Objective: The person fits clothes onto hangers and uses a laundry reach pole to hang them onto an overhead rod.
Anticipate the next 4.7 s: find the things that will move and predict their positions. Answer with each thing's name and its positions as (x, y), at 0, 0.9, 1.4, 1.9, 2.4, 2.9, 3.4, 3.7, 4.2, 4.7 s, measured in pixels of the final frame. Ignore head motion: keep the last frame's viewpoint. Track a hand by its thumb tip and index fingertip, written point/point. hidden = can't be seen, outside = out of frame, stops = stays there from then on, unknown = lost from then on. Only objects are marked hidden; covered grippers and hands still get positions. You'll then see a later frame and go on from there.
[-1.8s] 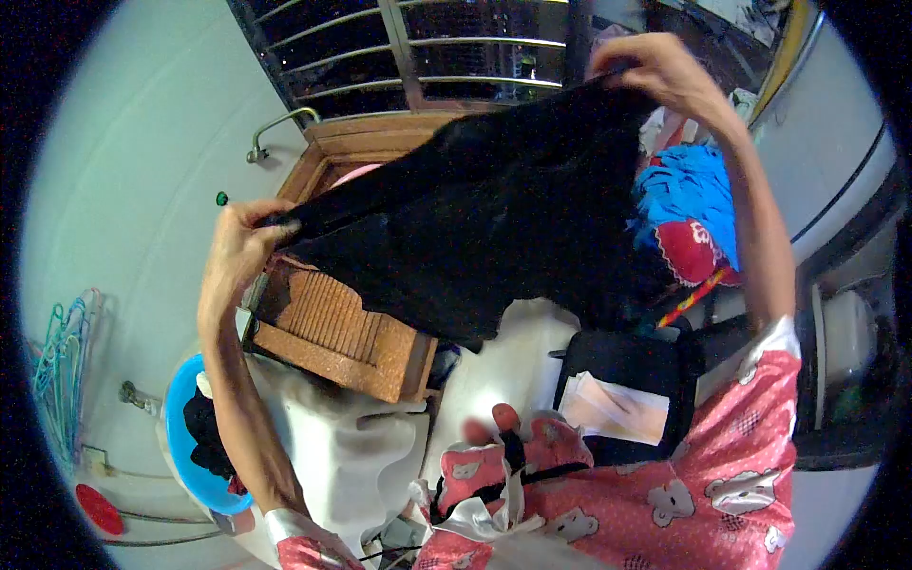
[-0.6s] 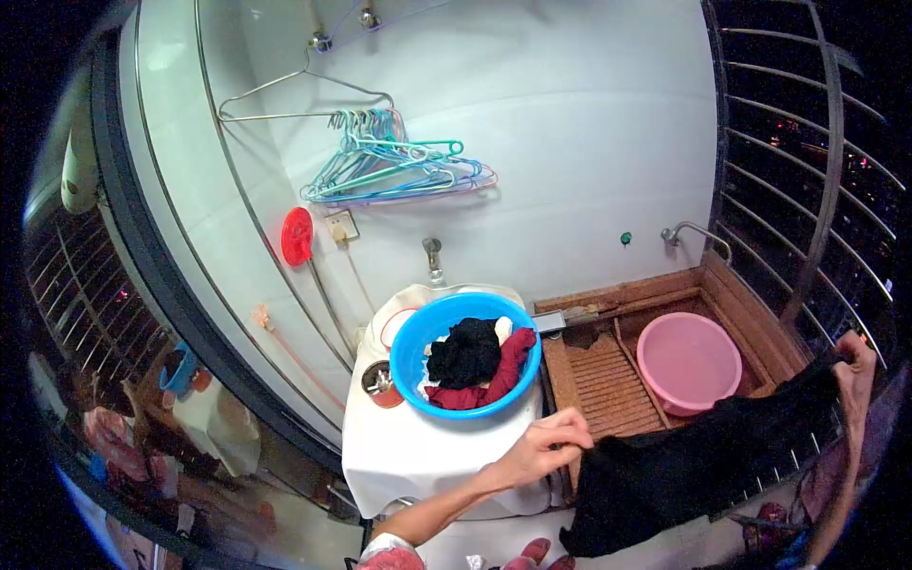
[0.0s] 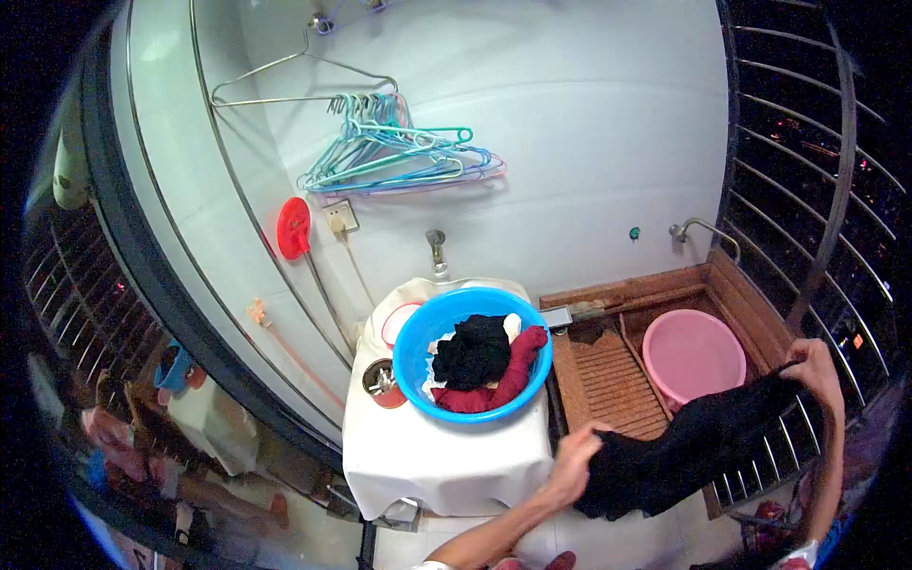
black trousers: (684, 449) (578, 433) (492, 404) (472, 396) (483, 402) (526, 427) (621, 486) (667, 501) (696, 529) (709, 543)
light blue wire hanger: hidden (368, 156) (349, 159) (331, 157) (308, 136) (355, 145) (741, 338) (775, 461) (808, 524) (779, 502)
left hand: (601, 440)/(610, 433) (639, 365)/(664, 361) (551, 383)/(583, 376) (521, 378)/(551, 372) (536, 386)/(569, 382) (587, 411)/(610, 407) (655, 441)/(664, 442) (688, 436)/(694, 401) (714, 443)/(712, 448) (691, 431)/(718, 433)
right hand: (787, 375)/(793, 367) (541, 206)/(543, 206) (430, 158)/(434, 148) (400, 166)/(406, 161) (351, 141)/(357, 151) (431, 137)/(434, 151) (801, 413)/(791, 412) (809, 520)/(806, 514) unknown

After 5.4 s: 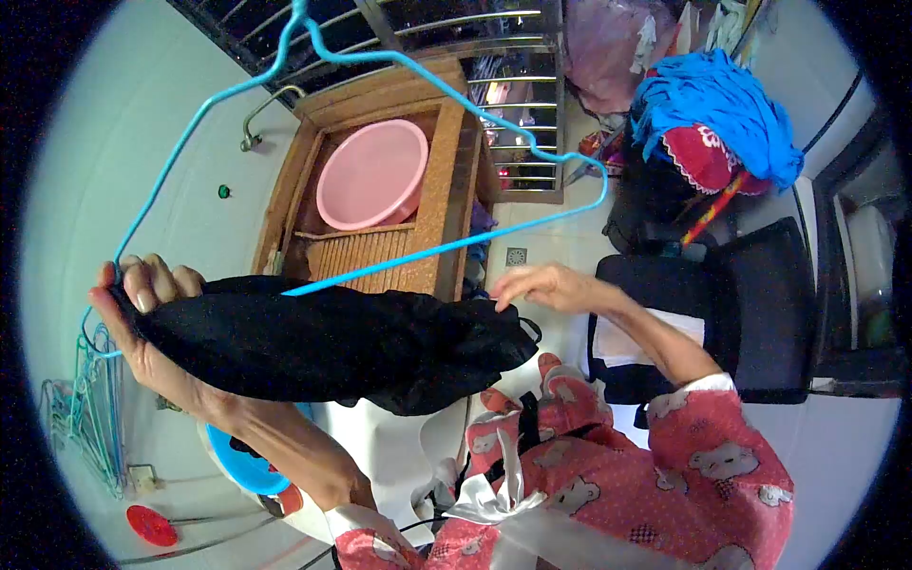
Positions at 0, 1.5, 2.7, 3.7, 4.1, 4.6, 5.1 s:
black trousers: (342, 346) (389, 353) (392, 342) (392, 358) (351, 398) (391, 487) (386, 489)
light blue wire hanger: (342, 164) (300, 252) (256, 247) (275, 241) (245, 270) (232, 349) (270, 397)
left hand: (97, 306)/(110, 282) (160, 332)/(171, 321) (150, 380)/(158, 363) (183, 370)/(186, 345) (189, 361)/(199, 344) (162, 402)/(171, 379) (273, 543)/(250, 484)
right hand: (529, 303)/(501, 308) (527, 189)/(513, 191) (513, 164)/(493, 149) (476, 146)/(467, 142) (480, 192)/(434, 188) (498, 298)/(392, 211) (376, 155)/(372, 152)

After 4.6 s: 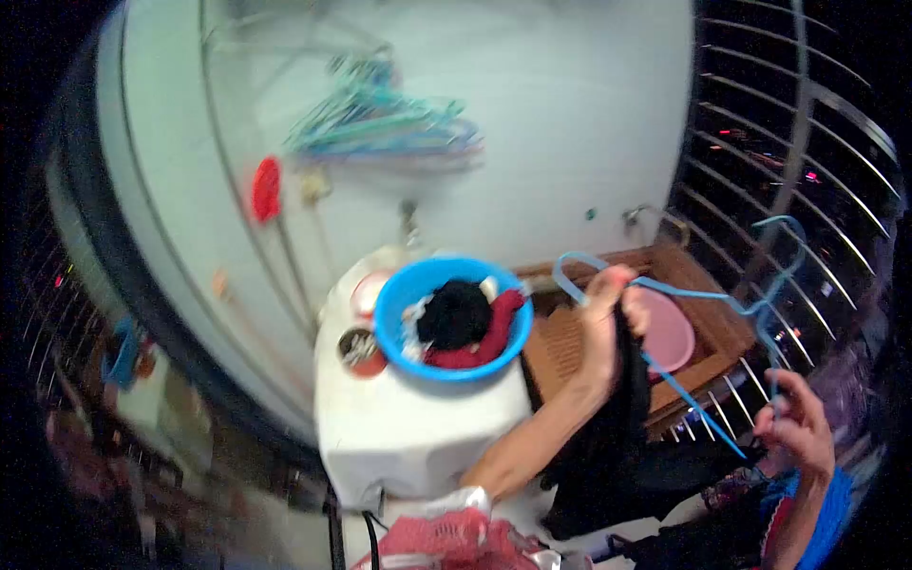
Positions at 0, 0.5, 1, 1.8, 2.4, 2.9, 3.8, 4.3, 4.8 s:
black trousers: (627, 456) (572, 458) (585, 441) (584, 459) (595, 495) (695, 510) (758, 468) (738, 440) (824, 324)
light blue wire hanger: (705, 335) (647, 356) (682, 309) (700, 356) (698, 377) (796, 364) (830, 324) (816, 290) hidden
pink forked laundry pole: hidden (256, 353) (256, 344) (263, 353) (220, 354) (704, 515) (767, 449) (798, 407) (864, 280)
left hand: (614, 269)/(629, 275) (541, 389)/(557, 353) (274, 334)/(272, 330) (245, 328)/(247, 332) (194, 300)/(200, 280) (566, 404)/(596, 397) (731, 434)/(745, 424) (756, 399)/(769, 385) (875, 221)/(879, 224)
right hand: (773, 424)/(770, 377) (763, 355)/(762, 352) (810, 319)/(801, 316) (819, 391)/(824, 355) (821, 423)/(821, 396) (857, 387)/(851, 380) (870, 363)/(865, 354) unknown

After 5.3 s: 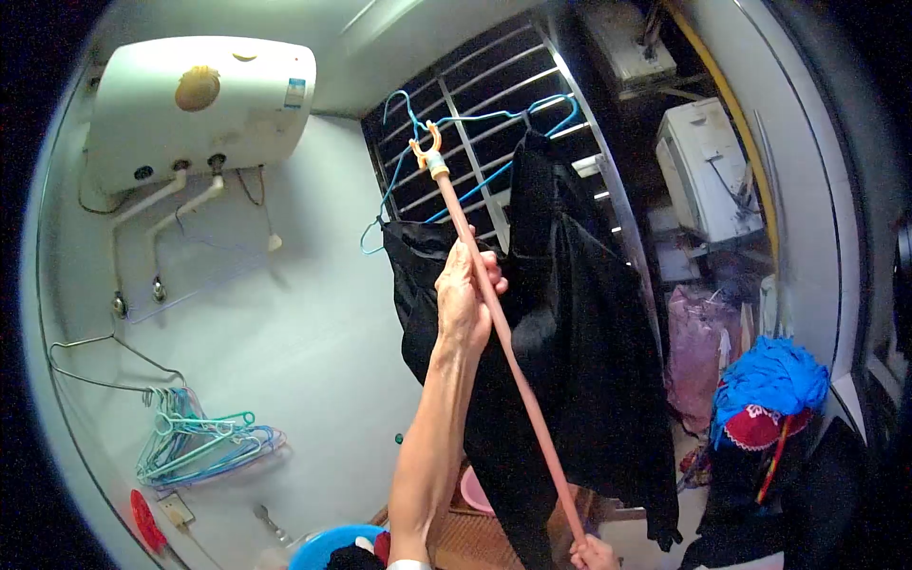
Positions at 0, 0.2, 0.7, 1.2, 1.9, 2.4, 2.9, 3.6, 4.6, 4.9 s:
black trousers: (549, 328) (541, 288) (508, 222) (456, 199) (412, 221) (420, 243) (412, 396) stops
light blue wire hanger: (456, 157) (442, 117) (369, 61) (323, 47) (304, 64) (298, 76) hidden hidden hidden hidden
pink forked laundry pole: (510, 349) (514, 311) (503, 292) (446, 268) (379, 268) (375, 284) (377, 322) (510, 430) (602, 450) (602, 436)
left hand: (457, 244)/(475, 230) (482, 259)/(459, 231) (573, 500)/(564, 482) (519, 456)/(531, 449) (402, 396)/(430, 396) (401, 409)/(430, 407) (416, 438)/(444, 439) outside outside (570, 564)/(572, 561)
right hand: (579, 547)/(571, 550) (583, 503)/(576, 512) (516, 327)/(516, 352) (419, 232)/(423, 253) (361, 239)/(361, 209) (357, 257)/(358, 230) (362, 293)/(364, 271) (475, 456)/(476, 456) (599, 462)/(603, 465) (599, 453)/(603, 454)

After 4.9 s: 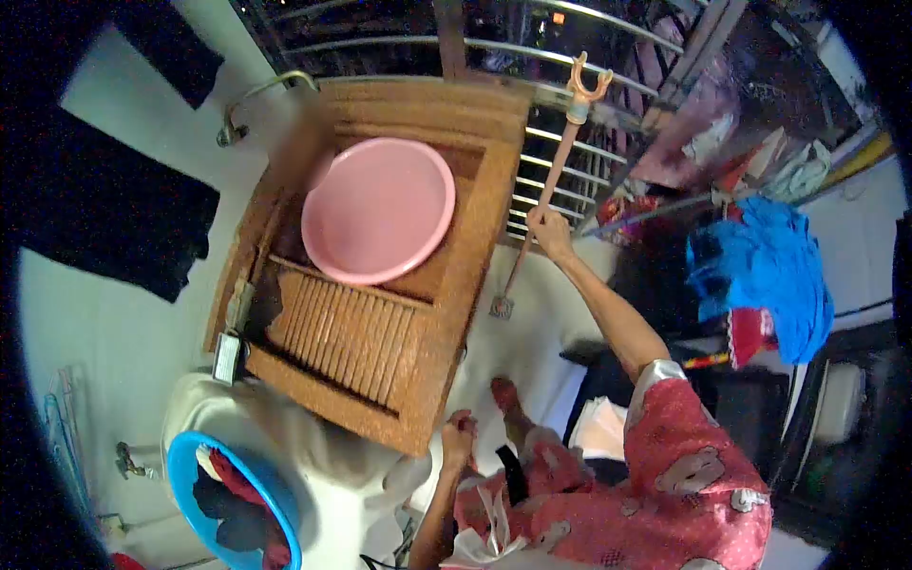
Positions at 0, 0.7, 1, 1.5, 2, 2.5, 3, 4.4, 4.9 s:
pink forked laundry pole: (544, 199) (550, 148) (534, 168) (547, 159) stops
black garment: (231, 513) (231, 513) (231, 513) (231, 513) (212, 528) outside outside (586, 494) (597, 525)
left hand: (468, 421)/(470, 410) (308, 401)/(306, 391) (231, 488)/(225, 473) outside/(209, 565) outside outside/(242, 569) outside (559, 526)/(566, 490) outside
right hand: (528, 216)/(532, 217) (539, 157)/(547, 162) (524, 193)/(531, 200) (222, 523)/(209, 502) (186, 526)/(170, 501) unknown

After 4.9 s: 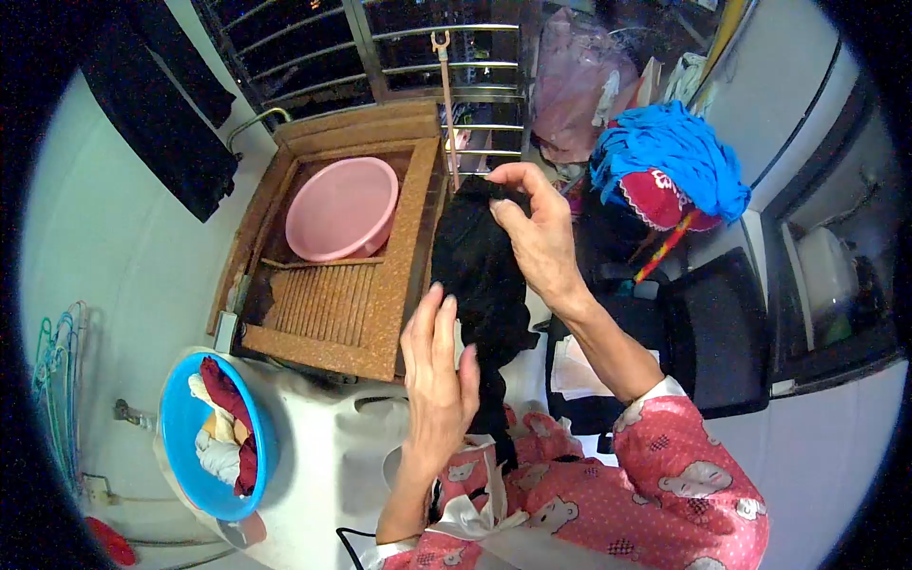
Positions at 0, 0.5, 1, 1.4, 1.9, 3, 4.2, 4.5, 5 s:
black garment: (482, 278) (481, 303) (467, 279) (449, 307) (445, 314) (412, 486) (273, 502) (276, 510) (284, 504)
left hand: (468, 350)/(450, 297) (450, 280)/(451, 276) (459, 192)/(469, 196) (309, 314)/(313, 304) (317, 341)/(304, 328) (404, 403)/(394, 387) (270, 507)/(264, 495) (270, 507)/(264, 494) (281, 503)/(276, 490)
right hand: (501, 202)/(495, 180) (505, 235)/(490, 213) (521, 284)/(501, 271) (589, 209)/(578, 200) (578, 214)/(565, 194) (415, 308)/(411, 302) unknown

